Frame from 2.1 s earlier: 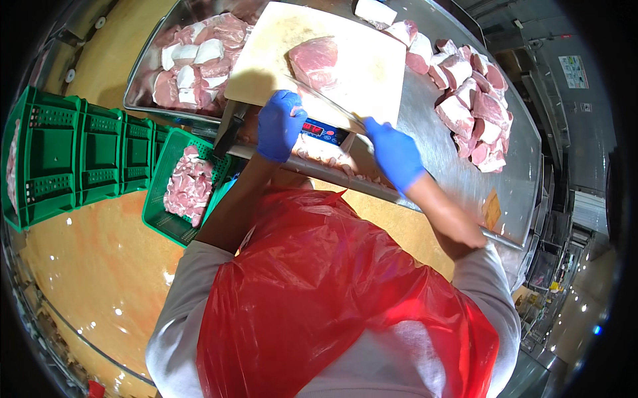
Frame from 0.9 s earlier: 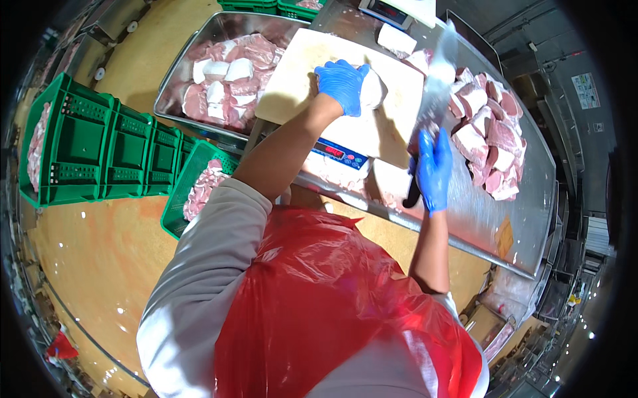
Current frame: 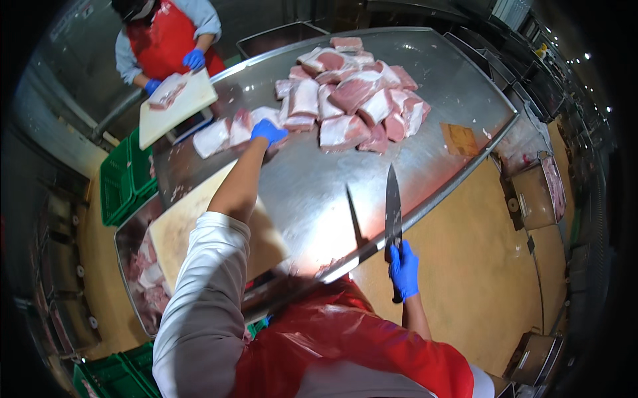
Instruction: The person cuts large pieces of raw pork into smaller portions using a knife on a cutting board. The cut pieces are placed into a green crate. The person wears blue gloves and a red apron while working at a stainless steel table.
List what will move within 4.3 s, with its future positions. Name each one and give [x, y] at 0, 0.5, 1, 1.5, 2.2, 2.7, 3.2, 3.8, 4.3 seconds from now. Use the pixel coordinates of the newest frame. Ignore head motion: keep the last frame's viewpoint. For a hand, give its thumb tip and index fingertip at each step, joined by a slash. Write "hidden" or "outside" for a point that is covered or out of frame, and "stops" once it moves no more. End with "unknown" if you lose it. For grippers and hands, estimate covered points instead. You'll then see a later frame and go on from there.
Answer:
large black-handled knife: [394, 224] [416, 192] [393, 166] [305, 193] [202, 258] [238, 217] [237, 239] [275, 179] [289, 168]
fat-capped pork loin piece: [267, 124] [255, 130] [268, 149] [197, 247] [197, 240] [203, 243] [204, 238] [204, 240] [210, 235]
left hand: [280, 132]/[266, 128] [269, 133]/[245, 120] [263, 151]/[256, 138] [230, 281]/[208, 275] [212, 274]/[212, 277] [229, 269]/[219, 261] [239, 277]/[235, 274] [215, 362]/[205, 355] [217, 236]/[196, 210]
right hand: [393, 247]/[393, 250] [421, 215]/[421, 218] [404, 190]/[406, 192] [322, 220]/[326, 218] [236, 261]/[233, 253] [276, 229]/[279, 221] [257, 230]/[253, 226] [290, 201]/[292, 196] [300, 210]/[301, 207]

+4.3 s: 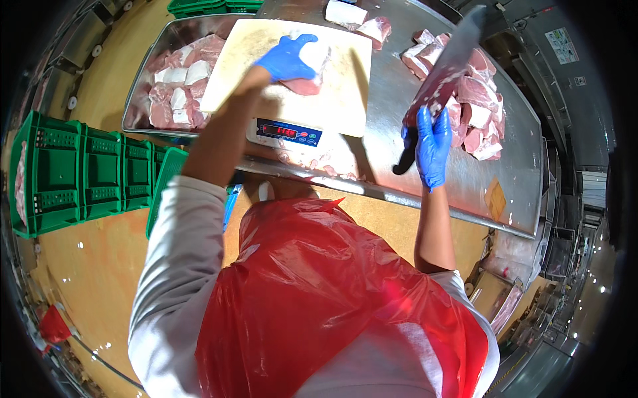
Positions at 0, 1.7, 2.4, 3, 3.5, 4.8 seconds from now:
large black-handled knife: [444, 80] [280, 144] [420, 93] [431, 141] [295, 87] [330, 97]
fat-capped pork loin piece: [304, 66] [301, 64] [301, 64] [314, 86] [300, 81] [293, 80]
left hand: [309, 71]/[309, 40] [152, 134]/[152, 118] [238, 24]/[225, 26] [306, 86]/[336, 92] [281, 104]/[278, 99] [226, 145]/[220, 130]
right hand: [421, 109]/[420, 108] [311, 160]/[315, 151] [414, 115]/[414, 108] [424, 169]/[423, 171] [317, 123]/[325, 119] [353, 135]/[359, 131]

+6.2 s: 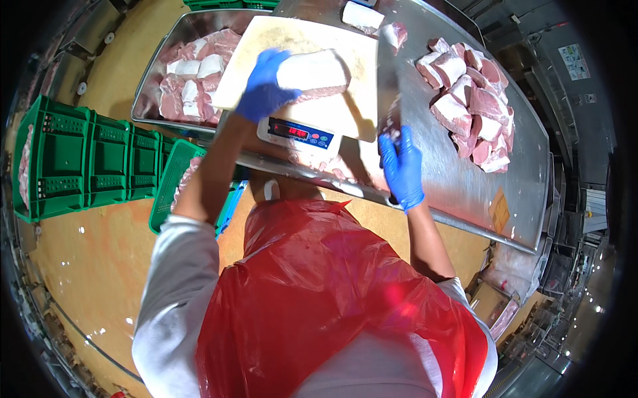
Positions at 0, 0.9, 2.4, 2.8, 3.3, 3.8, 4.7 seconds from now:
large black-handled knife: [389, 104] [362, 129] [297, 38] [406, 58] [443, 213] [444, 265] [426, 137]
fat-capped pork loin piece: [313, 75] [315, 78] [261, 56] hidden hidden hidden hidden
thick fat-capped pork piece: [488, 104] [488, 104] [488, 104] [488, 104] [488, 104] [488, 99] [335, 62]
left hand: [293, 88]/[294, 53] [274, 113]/[271, 114] [181, 183]/[180, 173] [182, 167]/[183, 156] [463, 107]/[473, 87] [473, 102]/[483, 84] [321, 105]/[329, 74]
right hand: [384, 138]/[388, 136] [400, 154]/[398, 144] [297, 28]/[293, 28] [390, 81]/[390, 88] [431, 220]/[426, 221] [437, 266]/[431, 268] [417, 153]/[415, 157]

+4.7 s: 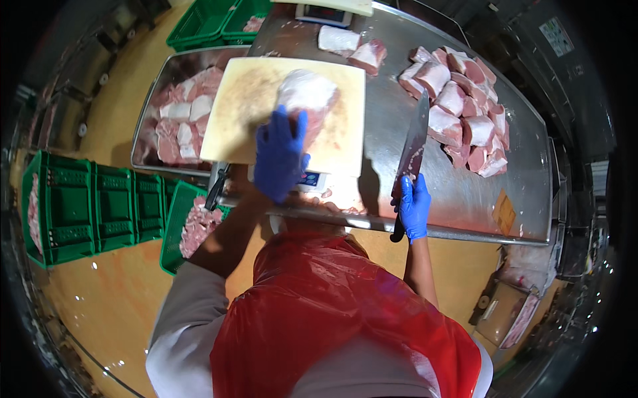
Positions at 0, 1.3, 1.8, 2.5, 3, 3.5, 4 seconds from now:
large black-handled knife: [411, 159] [314, 104] [347, 148] [387, 131] [398, 173] [280, 123] [362, 185]
thick fat-capped pork piece: [305, 101] [294, 114] [298, 106] [298, 106] [297, 117] stops
left hand: [299, 147]/[301, 115] [305, 144]/[291, 123] [272, 151]/[256, 145] [276, 112]/[253, 85] [293, 151]/[308, 144] [274, 151]/[272, 147] [260, 153]/[256, 153]
right hand: [404, 177]/[403, 180] [348, 143]/[351, 133] [374, 160]/[372, 153] [380, 163]/[388, 164] [394, 201]/[402, 201] [305, 165]/[308, 156] [395, 212]/[390, 199]

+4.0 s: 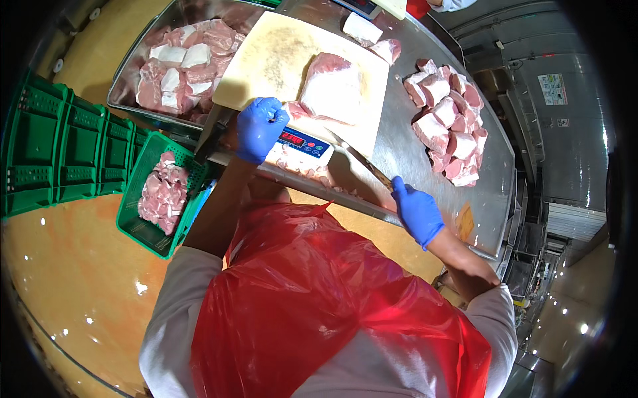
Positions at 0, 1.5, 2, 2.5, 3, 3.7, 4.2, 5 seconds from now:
large black-handled knife: [371, 167] [400, 130] [306, 75] [352, 164] [390, 125] [384, 148] [307, 72] [337, 96]
thick fat-capped pork piece: [330, 88] [328, 91] [335, 92] [330, 93] [332, 90] [319, 76] [313, 68] [306, 69]
left hand: [283, 111]/[278, 110] [294, 95]/[331, 66] [299, 101]/[292, 104] [249, 109]/[245, 109] [338, 107]/[332, 74] [304, 98]/[313, 77] [289, 87]/[282, 86] [309, 104]/[297, 94]
right hand: [397, 197]/[395, 185] [386, 168]/[391, 166] [321, 117]/[325, 108] [381, 198]/[383, 188] [378, 159]/[388, 159] [381, 175]/[388, 174] [322, 107]/[331, 100] [364, 135]/[370, 130]

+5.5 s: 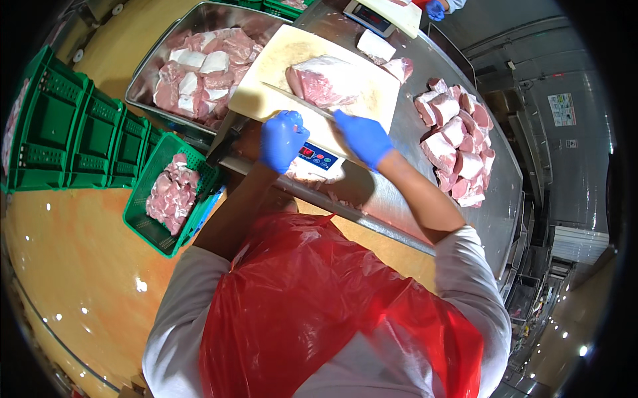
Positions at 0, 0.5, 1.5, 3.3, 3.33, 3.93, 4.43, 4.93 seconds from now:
large black-handled knife: [311, 107] [398, 112] [306, 85] [411, 161] [412, 162] [305, 102] [368, 133] [405, 145]
thick fat-capped pork piece: [324, 82] [324, 82] [334, 91] [333, 98] [333, 98] [332, 88] [335, 93] [335, 92]
thin pork slice: hidden hidden hidden hidden hidden hidden [317, 136] [235, 156]
left hand: [303, 128]/[297, 129] [188, 117]/[182, 103] [299, 110]/[292, 111] [228, 136]/[227, 127] [246, 136]/[246, 125] [319, 137]/[321, 127] [307, 164]/[306, 155] [239, 161]/[235, 157]
right hand: [335, 127]/[338, 122] [390, 127]/[392, 126] [320, 126]/[325, 115] [429, 174]/[432, 170] [429, 173]/[433, 170] [332, 120]/[329, 109] [399, 153]/[399, 147] [429, 160]/[428, 153]

